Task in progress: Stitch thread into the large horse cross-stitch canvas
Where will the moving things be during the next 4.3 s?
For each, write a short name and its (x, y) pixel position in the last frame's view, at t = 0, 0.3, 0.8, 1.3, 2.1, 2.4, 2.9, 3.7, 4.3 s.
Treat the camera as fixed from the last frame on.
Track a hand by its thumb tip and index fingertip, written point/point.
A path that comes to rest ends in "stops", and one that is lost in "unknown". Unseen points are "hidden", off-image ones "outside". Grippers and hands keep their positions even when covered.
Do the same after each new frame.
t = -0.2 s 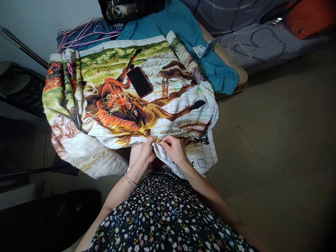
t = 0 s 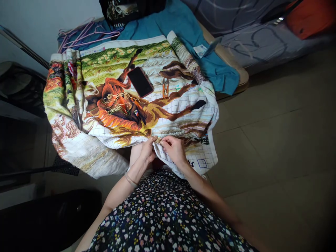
needle with pale yellow thread: (160, 141) (159, 141) (160, 135) (192, 126) (162, 139) (162, 139) (160, 141) (217, 117) (163, 139)
right hand: (162, 141)/(161, 144) (161, 140)/(160, 143) (161, 135)/(160, 137) (201, 118)/(201, 122) (167, 139)/(162, 140) (164, 140)/(162, 141) (162, 141)/(161, 143) (226, 111)/(222, 115) (167, 141)/(163, 139)

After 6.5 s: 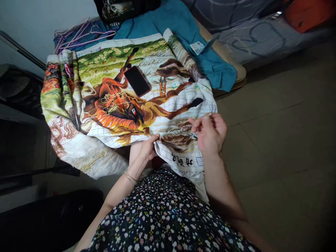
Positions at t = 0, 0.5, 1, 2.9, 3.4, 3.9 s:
needle with pale yellow thread: (198, 121) (163, 138) (162, 138) (187, 125) (163, 138) (162, 137)
right hand: (206, 116)/(206, 118) (165, 138)/(161, 139) (164, 139)/(161, 140) (195, 120)/(193, 123) (165, 139)/(161, 138) (164, 138)/(162, 140)

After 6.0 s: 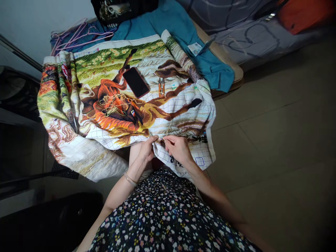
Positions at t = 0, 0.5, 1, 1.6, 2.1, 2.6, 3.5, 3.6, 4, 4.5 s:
needle with pale yellow thread: (163, 139) (160, 141) (160, 134) (185, 131) (163, 138) (163, 138) (160, 135) (163, 135) (189, 130) (163, 139)
right hand: (165, 139)/(161, 141) (162, 141)/(162, 144) (160, 136)/(161, 135) (191, 124)/(190, 127) (167, 139)/(162, 139) (166, 139)/(162, 141) (162, 135)/(160, 135) (169, 130)/(168, 132) (197, 123)/(196, 128) (166, 140)/(161, 140)

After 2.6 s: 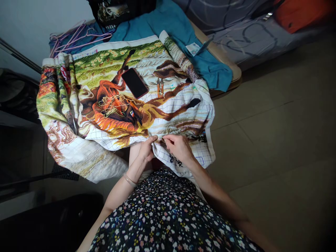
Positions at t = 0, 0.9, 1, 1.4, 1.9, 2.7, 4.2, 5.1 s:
needle with pale yellow thread: (162, 138) (160, 135) (162, 135) (188, 130) (162, 139) (160, 141) (163, 138) (161, 141)
right hand: (165, 139)/(162, 142) (161, 135)/(160, 135) (168, 130)/(167, 132) (196, 123)/(194, 128) (166, 140)/(161, 140) (162, 141)/(162, 144) (167, 139)/(162, 139) (162, 141)/(162, 144)

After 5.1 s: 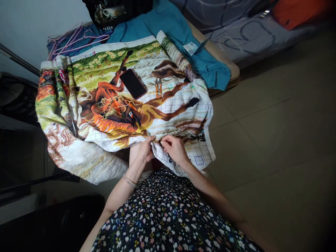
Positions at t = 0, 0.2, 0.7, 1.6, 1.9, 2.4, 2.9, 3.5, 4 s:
needle with pale yellow thread: (160, 141) (159, 141) (166, 131) (164, 139) (162, 139) (162, 139) (161, 142) stops
right hand: (162, 141)/(162, 144) (160, 140)/(161, 142) (170, 127)/(170, 129) (167, 140)/(164, 139) (166, 140)/(162, 140) (165, 140)/(161, 141) (162, 141)/(162, 143) stops

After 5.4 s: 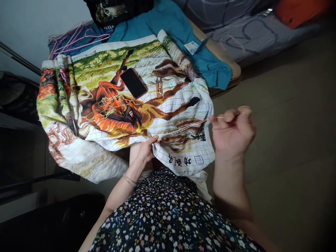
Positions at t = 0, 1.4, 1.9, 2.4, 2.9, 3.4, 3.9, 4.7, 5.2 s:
needle with pale yellow thread: (223, 118) (160, 141) (160, 135) (176, 133) (162, 139) (160, 141) (160, 135) (161, 139) (161, 139)
right hand: (230, 111)/(225, 114) (161, 141)/(161, 144) (162, 134)/(162, 134) (177, 132)/(177, 134) (164, 140)/(160, 140) (161, 140)/(162, 143) (160, 137)/(160, 135) (164, 141)/(161, 141) (164, 140)/(160, 140)

